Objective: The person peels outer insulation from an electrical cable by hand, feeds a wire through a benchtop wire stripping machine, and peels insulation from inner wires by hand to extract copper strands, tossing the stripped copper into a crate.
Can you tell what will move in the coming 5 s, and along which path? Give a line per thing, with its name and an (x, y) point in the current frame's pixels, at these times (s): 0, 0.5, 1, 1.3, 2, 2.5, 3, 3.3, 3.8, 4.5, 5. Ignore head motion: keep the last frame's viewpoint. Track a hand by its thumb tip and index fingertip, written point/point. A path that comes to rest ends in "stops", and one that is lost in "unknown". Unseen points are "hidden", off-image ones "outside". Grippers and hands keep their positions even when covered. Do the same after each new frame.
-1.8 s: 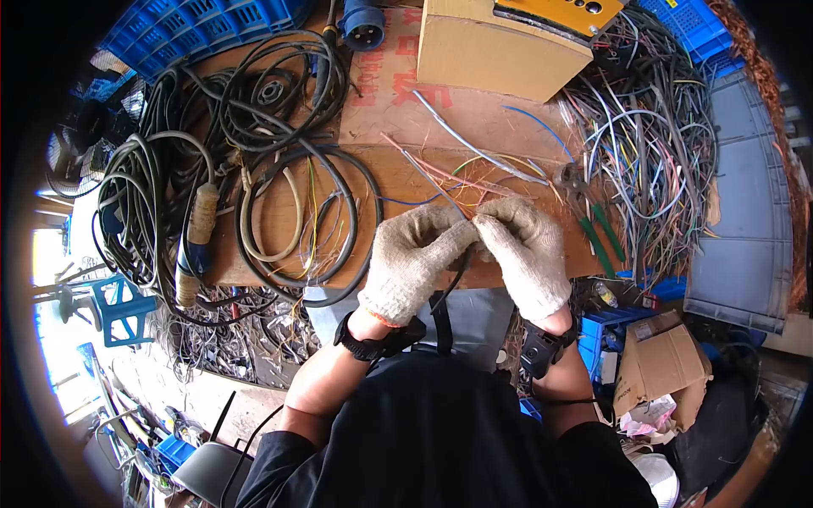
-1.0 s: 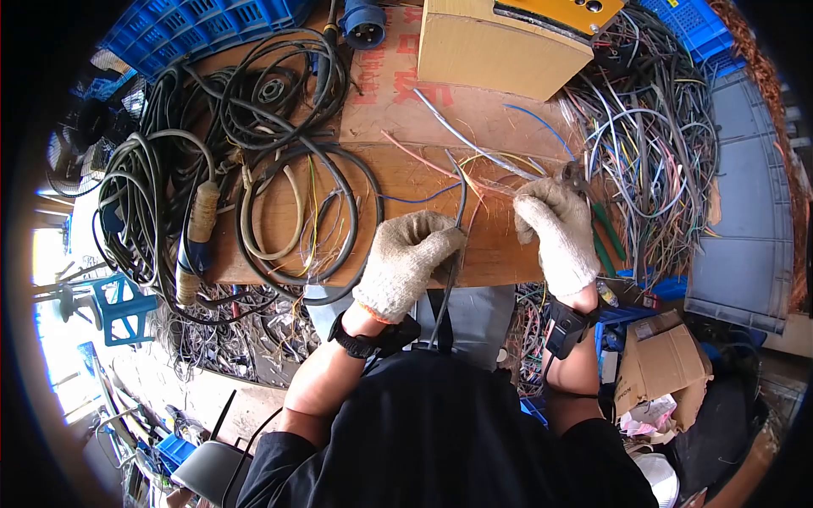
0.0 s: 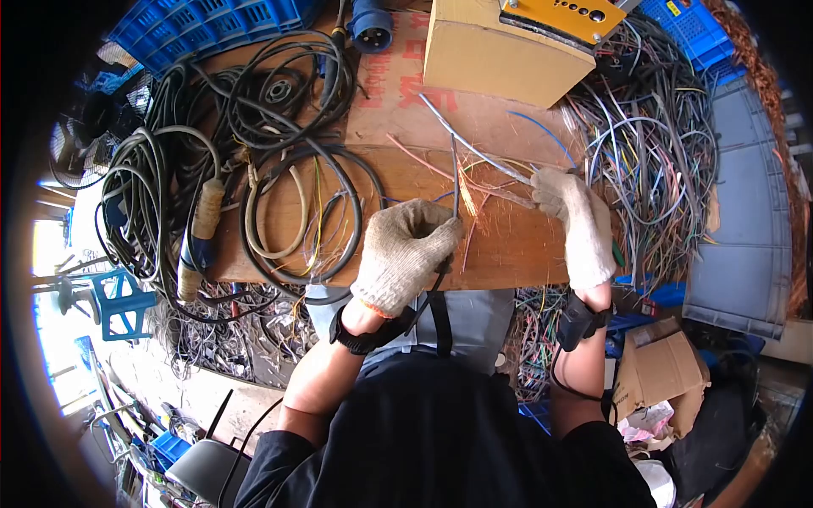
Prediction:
black wire insulation sleeve: (455, 218) (454, 215) (455, 217) (454, 216) (460, 218) (471, 219) (473, 220) (471, 221) (452, 221) (445, 225) (428, 218)
bundle of copper strands: (466, 196) (463, 186) (464, 190) (464, 191) (465, 187) (477, 179) (483, 179) (489, 183) (511, 172) (544, 168) (551, 175)
left hand: (458, 228)/(452, 238) (458, 225)/(453, 234) (459, 226)/(452, 233) (458, 225)/(454, 232) (461, 229)/(456, 235) (469, 238)/(459, 240) (471, 236)/(465, 240) (464, 236)/(458, 239) (448, 231)/(441, 232) (443, 244)/(434, 246) (414, 214)/(430, 209)
right hand: (569, 181)/(545, 178) (520, 207)/(539, 157) (543, 193)/(532, 167) (536, 200)/(532, 163) (584, 168)/(564, 142) (471, 209)/(492, 178) (483, 200)/(488, 206) (494, 197)/(500, 208) (527, 179)/(532, 195) (562, 179)/(562, 195) (567, 193)/(560, 205)

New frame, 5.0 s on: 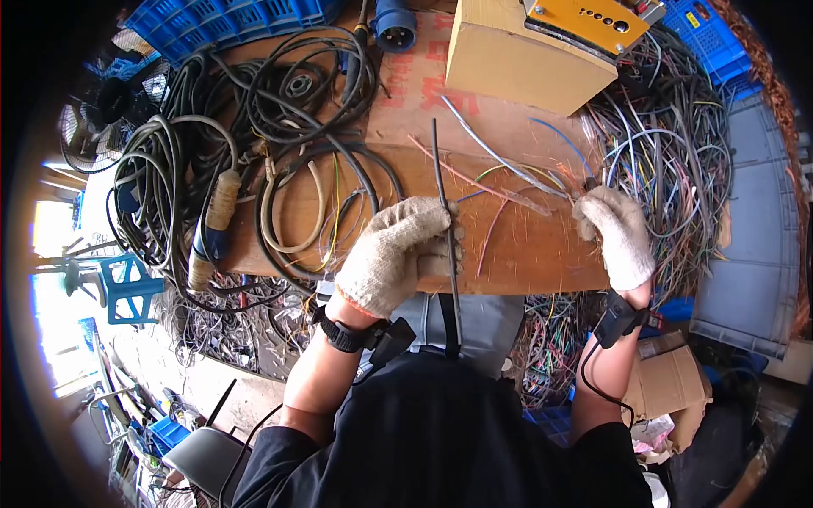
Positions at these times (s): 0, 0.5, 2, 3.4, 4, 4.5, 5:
bundle of copper strands: (570, 184) (567, 188) hidden (571, 228) (541, 205) (583, 203) (606, 208)
left hand: (434, 217)/(450, 213) (432, 211)/(447, 203) (719, 206)/(722, 188) (445, 302)/(448, 317) (504, 248)/(501, 265) (479, 248)/(476, 269) (455, 258)/(453, 269)
right hand: (585, 203)/(577, 215) (580, 208)/(573, 221) (588, 231)/(578, 241) (568, 241)/(557, 249) (546, 225)/(527, 224) (591, 211)/(574, 211) (607, 222)/(595, 224)

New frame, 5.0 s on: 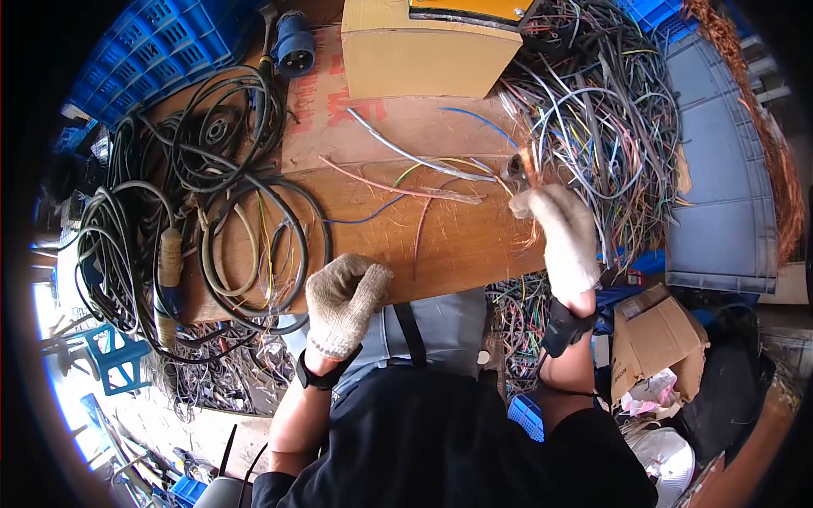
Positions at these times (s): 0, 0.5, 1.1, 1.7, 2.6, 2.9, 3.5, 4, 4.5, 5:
bundle of copper strands: (531, 183) (524, 192) (563, 182) (766, 210) hidden hidden hidden hidden hidden hidden
right hand: (535, 197)/(522, 202) (528, 213)/(531, 218) (565, 201)/(556, 209) (769, 218)/(756, 216) unknown

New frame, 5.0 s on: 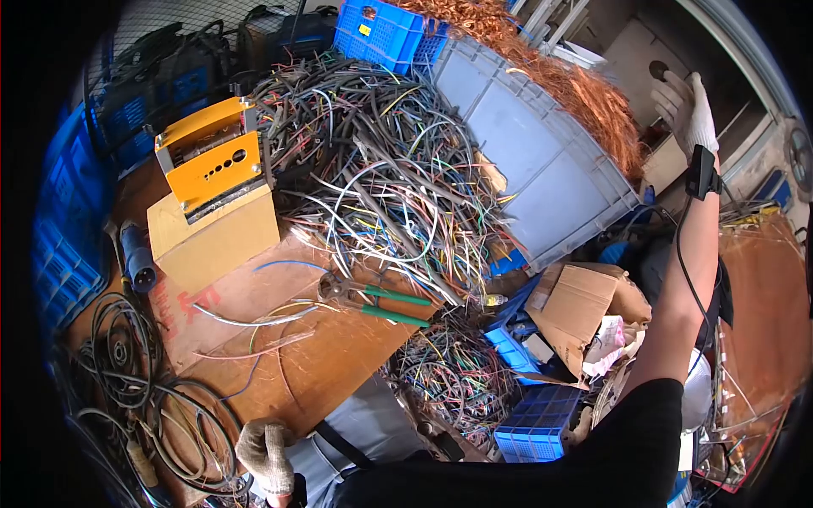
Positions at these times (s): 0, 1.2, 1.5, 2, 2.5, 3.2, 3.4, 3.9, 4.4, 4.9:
left hand: (272, 425)/(279, 430) (287, 438)/(286, 438) (295, 431)/(293, 430) (294, 426)/(293, 425) (300, 418)/(297, 415) (323, 406)/(320, 407) (302, 409)/(304, 411) (255, 397)/(260, 403) stops
right hand: (692, 75)/(663, 74) (292, 317)/(249, 325) (316, 272)/(267, 300) (323, 271)/(277, 298) (316, 276)/(267, 301) (296, 306)/(258, 327) (307, 296)/(270, 317) (295, 353)/(282, 359) (287, 382)/(289, 384) (284, 398)/(287, 393)

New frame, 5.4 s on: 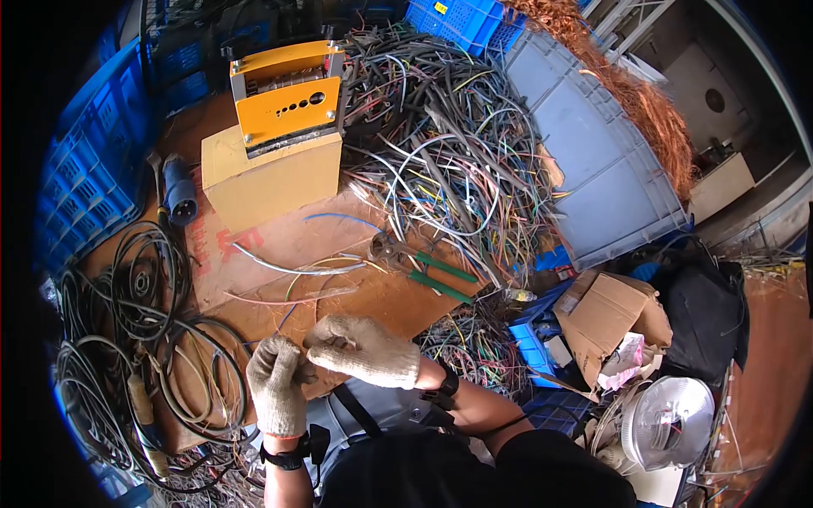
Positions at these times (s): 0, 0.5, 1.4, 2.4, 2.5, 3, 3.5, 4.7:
left hand: (291, 347)/(291, 352) (292, 347)/(295, 354) (320, 361)/(323, 368) (298, 376)/(299, 376) stops
right hand: (316, 359)/(315, 348) (318, 360)/(314, 350) (317, 345)/(311, 339) (680, 105)/(689, 111) (687, 106)/(694, 116) (649, 195)/(639, 179) (419, 354)/(421, 357) (427, 312)/(425, 295)

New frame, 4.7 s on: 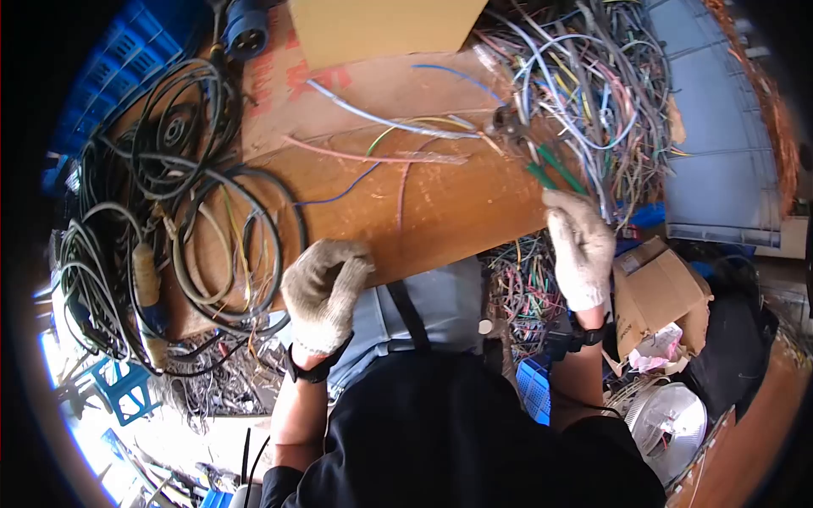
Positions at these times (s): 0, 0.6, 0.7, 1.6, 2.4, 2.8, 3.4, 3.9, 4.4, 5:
right hand: (550, 216)/(553, 195) (523, 205)/(522, 186) (524, 202)/(528, 183) (471, 193)/(479, 173) (439, 202)/(444, 180) (447, 204)/(453, 178) (440, 202)/(444, 181) (538, 170)/(545, 143) unknown

